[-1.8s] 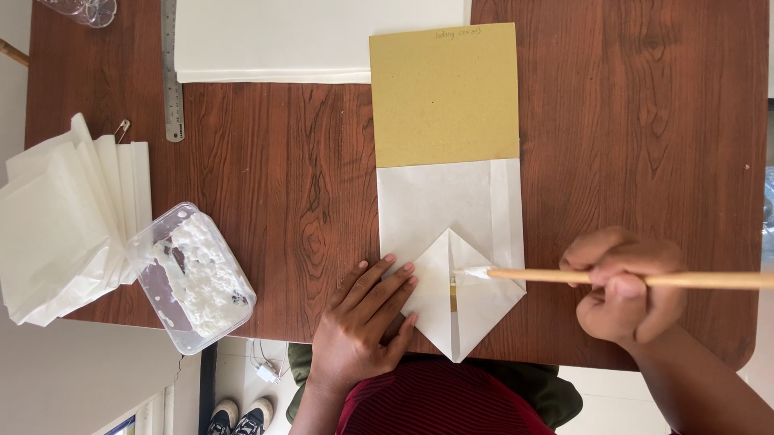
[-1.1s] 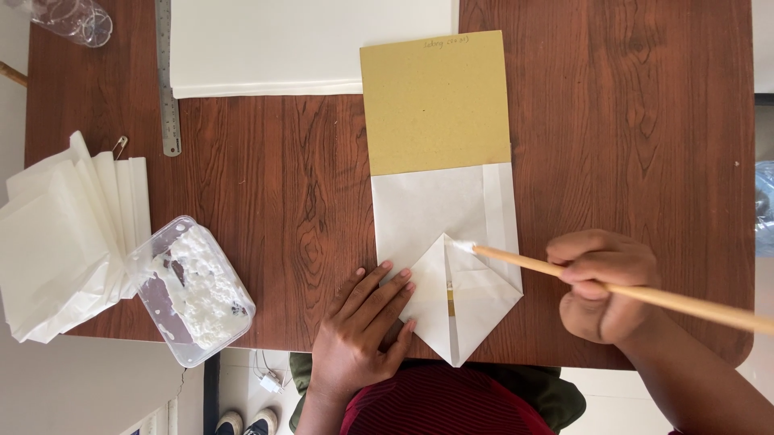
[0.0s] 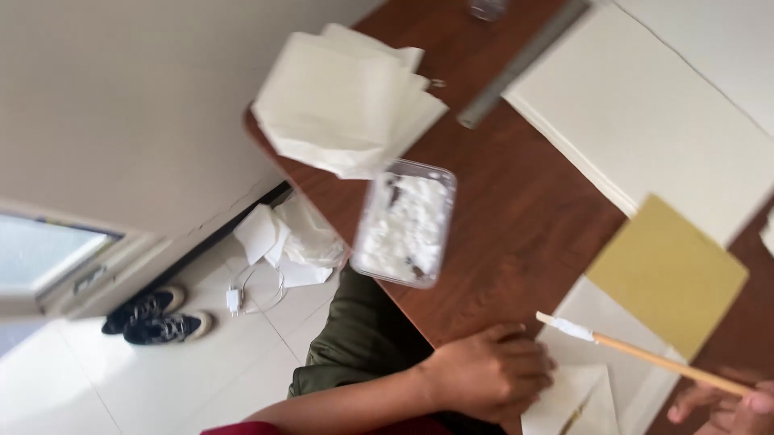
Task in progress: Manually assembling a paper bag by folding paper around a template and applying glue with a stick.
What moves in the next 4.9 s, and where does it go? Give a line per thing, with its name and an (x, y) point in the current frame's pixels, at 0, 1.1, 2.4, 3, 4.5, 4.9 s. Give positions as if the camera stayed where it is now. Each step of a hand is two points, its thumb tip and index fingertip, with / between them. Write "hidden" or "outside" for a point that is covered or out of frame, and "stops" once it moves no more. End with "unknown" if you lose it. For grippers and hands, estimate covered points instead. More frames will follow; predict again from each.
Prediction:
wooden glue stick: (663, 361) (480, 190) stops
white paper bag: (599, 369) (584, 370) (622, 399) (623, 402) (609, 397) (607, 398)
left hand: (527, 402)/(538, 383) (537, 375)/(542, 364) (574, 382)/(580, 386) (566, 379)/(584, 386) (580, 413)/(569, 385) (574, 416)/(566, 384)
right hand: (753, 402)/(731, 376) (600, 313)/(581, 293) (619, 419)/(630, 405) (610, 433)/(602, 434) outside/(579, 434) outside

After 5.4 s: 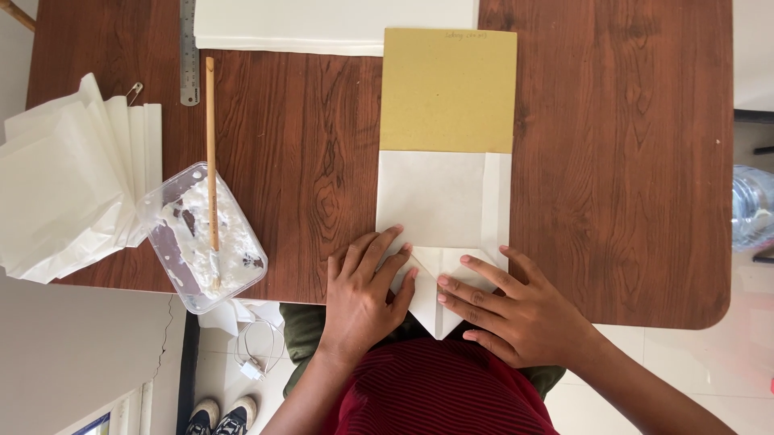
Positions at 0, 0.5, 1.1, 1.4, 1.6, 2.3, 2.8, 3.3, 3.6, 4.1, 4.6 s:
wooden glue stick: (213, 173) (213, 173) (213, 173) (213, 173) (213, 173) (213, 173) (213, 173) (213, 173) (213, 173) (213, 173) (254, 176)
clear plastic glue container: (203, 238) (203, 238) (203, 238) (203, 238) (203, 238) (203, 238) (203, 238) (203, 238) (203, 238) (203, 238) (238, 232)
white paper bag: (443, 233) (442, 231) (438, 216) (437, 202) (443, 208) (441, 188) (439, 189) (448, 178) stops
yellow cardboard template: (447, 91) (447, 91) (421, 79) (410, 72) (421, 48) stops
left hand: (411, 270)/(405, 251) (411, 270)/(403, 246) (418, 271)/(405, 235) (425, 273)/(406, 227) (419, 264)/(402, 225) (409, 251)/(391, 218) (399, 256)/(383, 225) (409, 248)/(388, 211) (395, 263)/(378, 231) (278, 231)/(148, 282) (319, 265)/(176, 288)
right hand: (463, 335)/(441, 299) (443, 330)/(430, 283) (478, 312)/(456, 256) (475, 308)/(454, 241) (468, 321)/(453, 246) (461, 294)/(445, 256) (508, 164)/(506, 166) (523, 133)/(515, 120) (522, 161)/(510, 154) (543, 117)/(539, 119) (277, 142)/(264, 151)

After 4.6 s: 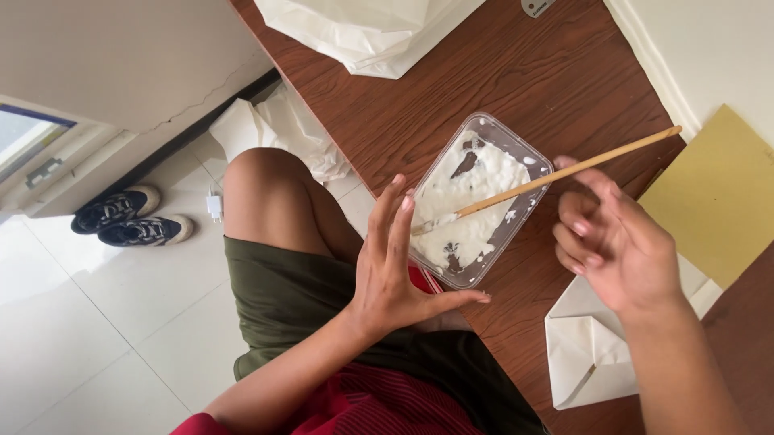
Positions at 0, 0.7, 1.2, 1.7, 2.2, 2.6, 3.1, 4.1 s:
wooden glue stick: (544, 180) (683, 362) outside outside outside outside outside outside
clear plastic glue container: (476, 201) (485, 218) (488, 210) (485, 176) stops
white paper bag: (605, 341) (605, 341) (605, 341) (628, 369) (615, 356) stops
left hand: (487, 293)/(409, 198) (471, 298)/(412, 211) (470, 286)/(417, 203) (585, 429)/(654, 419) (611, 401)/(652, 381) (618, 404)/(653, 377) stops
right hand: (607, 191)/(560, 163) (610, 318)/(607, 309) outside outside outside outside outside outside

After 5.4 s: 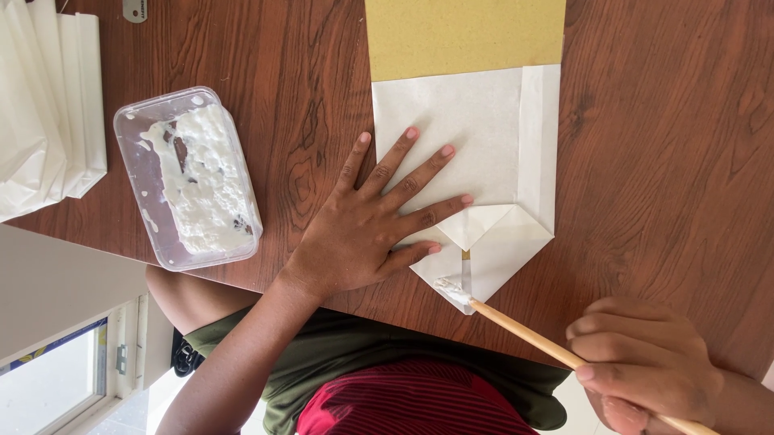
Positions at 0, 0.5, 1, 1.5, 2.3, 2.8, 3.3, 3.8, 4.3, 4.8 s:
wooden glue stick: (578, 364) (601, 375) (637, 327) (592, 373) (592, 393) (606, 381) (645, 359) (635, 377) (659, 325) (680, 351)
right hand: (597, 384)/(596, 379) (607, 386)/(625, 402) (671, 323)/(672, 323) (599, 385)/(616, 399) (603, 404)/(625, 415) (613, 369)/(645, 393) (665, 380)/(681, 382) (641, 386)/(616, 381) (682, 310)/(708, 323) (702, 374)/(675, 360)

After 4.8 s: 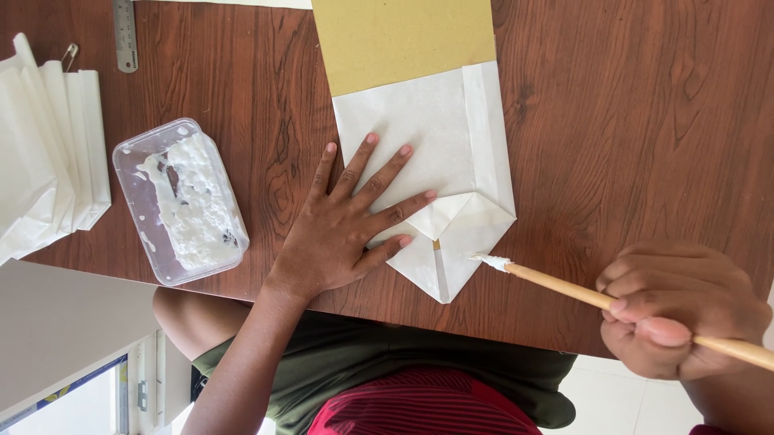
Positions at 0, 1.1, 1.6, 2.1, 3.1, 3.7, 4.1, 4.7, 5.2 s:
wooden glue stick: (629, 309) (604, 340) (584, 153) (235, 147) (215, 137) stops
white paper bag: (427, 175) (425, 187) (397, 172) (421, 196) (415, 198) (446, 212) (440, 219) (430, 223) (440, 222)
yellow cardboard template: (406, 31) (406, 31) (406, 31) (406, 31) (406, 31) (427, 50) (413, 56) (404, 61) (417, 65)
left hand: (413, 236)/(433, 188) (405, 234)/(430, 188) (384, 266)/(407, 217) (395, 297)/(413, 247) (388, 296)/(405, 237) (408, 317)/(410, 291) (421, 317)/(413, 300) (410, 319)/(409, 310) (421, 321)/(412, 311)
right hand: (640, 323)/(626, 319) (562, 350)/(552, 336) (707, 188)/(677, 160) (183, 194)/(182, 190) (483, 242)/(473, 216) (492, 333)/(500, 289) (477, 334)/(502, 282) (483, 337)/(497, 289) (487, 314)/(486, 309)

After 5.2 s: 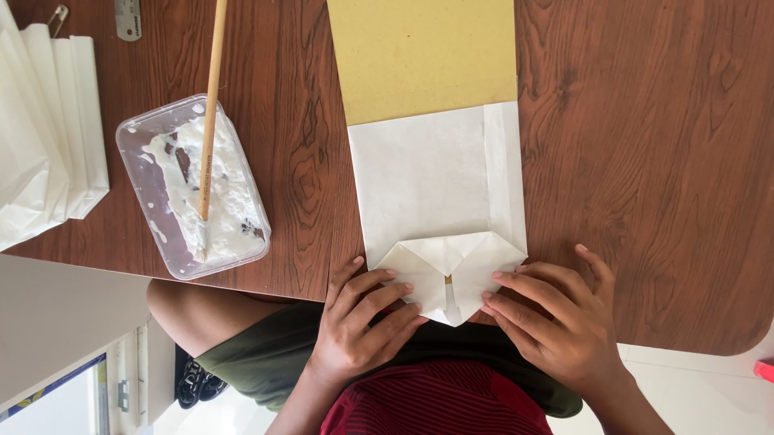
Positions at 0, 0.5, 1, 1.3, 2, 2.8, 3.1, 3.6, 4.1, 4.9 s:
white paper bag: (441, 214) (442, 214) (440, 214) (439, 215) (439, 207) (437, 207) (437, 205) (434, 202) stops
left hand: (423, 315)/(415, 305) (422, 314)/(420, 312) (426, 318)/(421, 313) (433, 322)/(429, 316) (428, 293)/(421, 288) (426, 276)/(419, 269) (431, 269)/(416, 258) (431, 258)/(414, 227) stops
right hand: (489, 306)/(490, 301) (490, 311)/(490, 307) (480, 316)/(480, 315) (477, 314)/(482, 310) (468, 296)/(474, 286) (455, 277)/(470, 272) (457, 275)/(472, 270) (475, 289)/(504, 247) (445, 271)/(485, 210) (428, 282)/(464, 202)

